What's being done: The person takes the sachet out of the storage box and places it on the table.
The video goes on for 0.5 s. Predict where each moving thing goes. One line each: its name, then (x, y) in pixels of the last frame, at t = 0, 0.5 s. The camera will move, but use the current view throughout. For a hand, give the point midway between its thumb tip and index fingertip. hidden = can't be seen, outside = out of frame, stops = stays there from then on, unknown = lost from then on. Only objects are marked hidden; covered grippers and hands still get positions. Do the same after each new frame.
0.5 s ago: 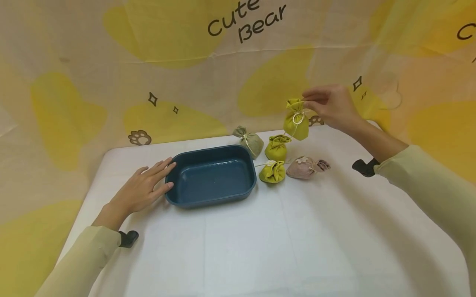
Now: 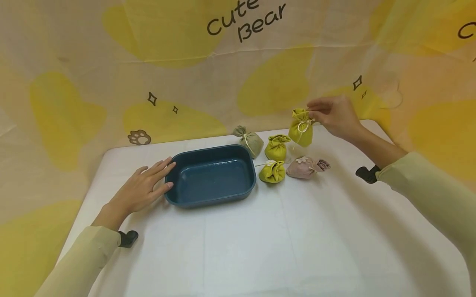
yellow drawstring sachet: (300, 129) (300, 141)
right hand: (306, 111) (304, 125)

